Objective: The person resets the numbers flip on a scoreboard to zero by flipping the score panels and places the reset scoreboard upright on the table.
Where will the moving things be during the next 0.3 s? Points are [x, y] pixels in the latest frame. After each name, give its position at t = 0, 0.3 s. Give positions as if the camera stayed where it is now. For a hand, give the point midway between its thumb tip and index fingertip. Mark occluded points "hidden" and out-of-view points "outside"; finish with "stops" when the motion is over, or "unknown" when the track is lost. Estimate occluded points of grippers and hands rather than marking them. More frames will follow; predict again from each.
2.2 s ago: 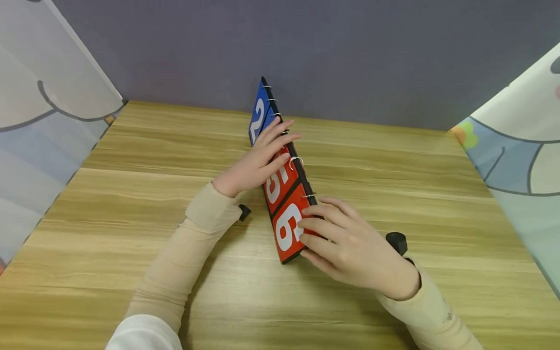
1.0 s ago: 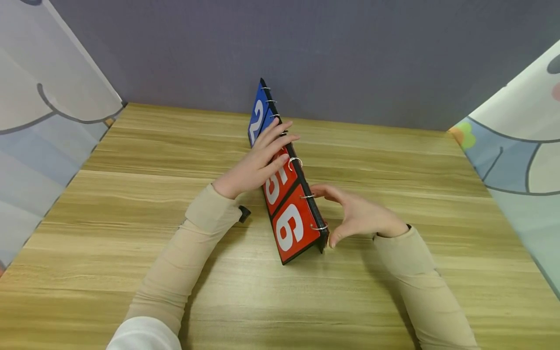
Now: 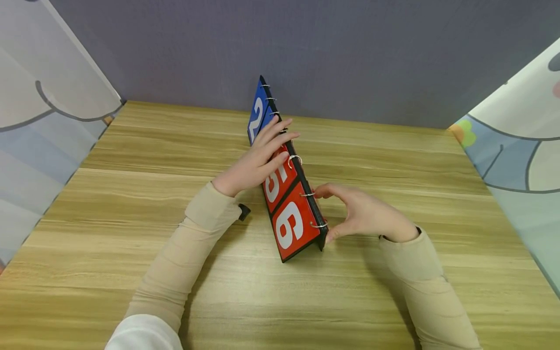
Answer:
right hand: [318, 220] [334, 221]

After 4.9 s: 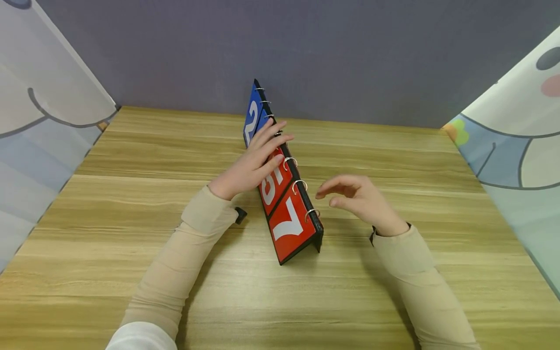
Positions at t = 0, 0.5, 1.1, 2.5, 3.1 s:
red 7/8 number card: hidden hidden hidden [334, 209] [348, 199]
right hand: [320, 200] [309, 209] [310, 214] [335, 203] [369, 176]

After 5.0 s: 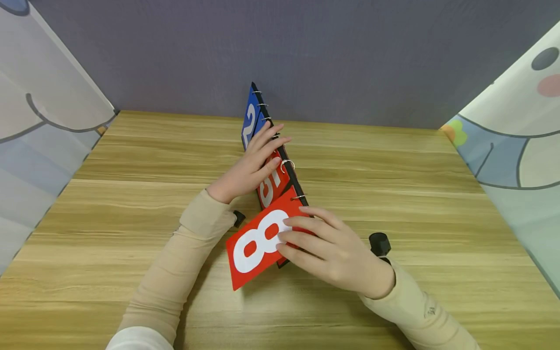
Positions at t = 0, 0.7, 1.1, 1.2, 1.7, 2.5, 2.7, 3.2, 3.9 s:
red 7/8 number card: [264, 240] [281, 231] [288, 229] stops
red 8/9 number card: hidden hidden hidden hidden hidden hidden [319, 218] [333, 210] [332, 209]
right hand: [283, 250] [287, 255] [320, 218] [324, 205] [310, 217] [313, 217] [316, 214] [339, 198] [341, 197]

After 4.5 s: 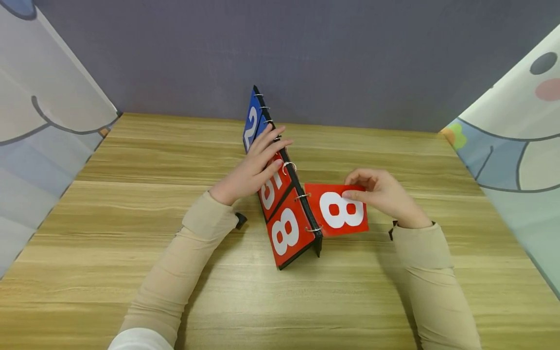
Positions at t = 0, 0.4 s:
red 8/9 number card: [339, 209] [353, 206]
right hand: [345, 194] [372, 179]

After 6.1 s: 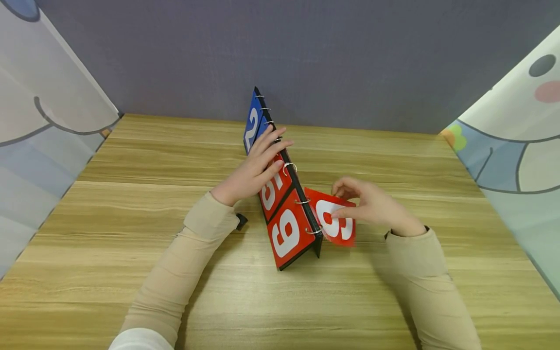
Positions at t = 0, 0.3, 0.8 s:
red 9/0 number card: [333, 218] [347, 210] [350, 208]
right hand: [335, 209] [360, 191] [375, 186]

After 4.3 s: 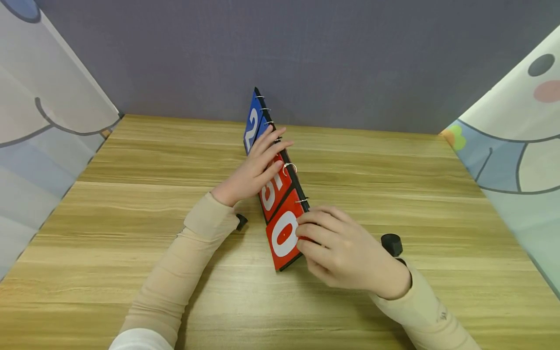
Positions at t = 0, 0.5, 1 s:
right hand: [304, 252] [321, 226] [308, 174]

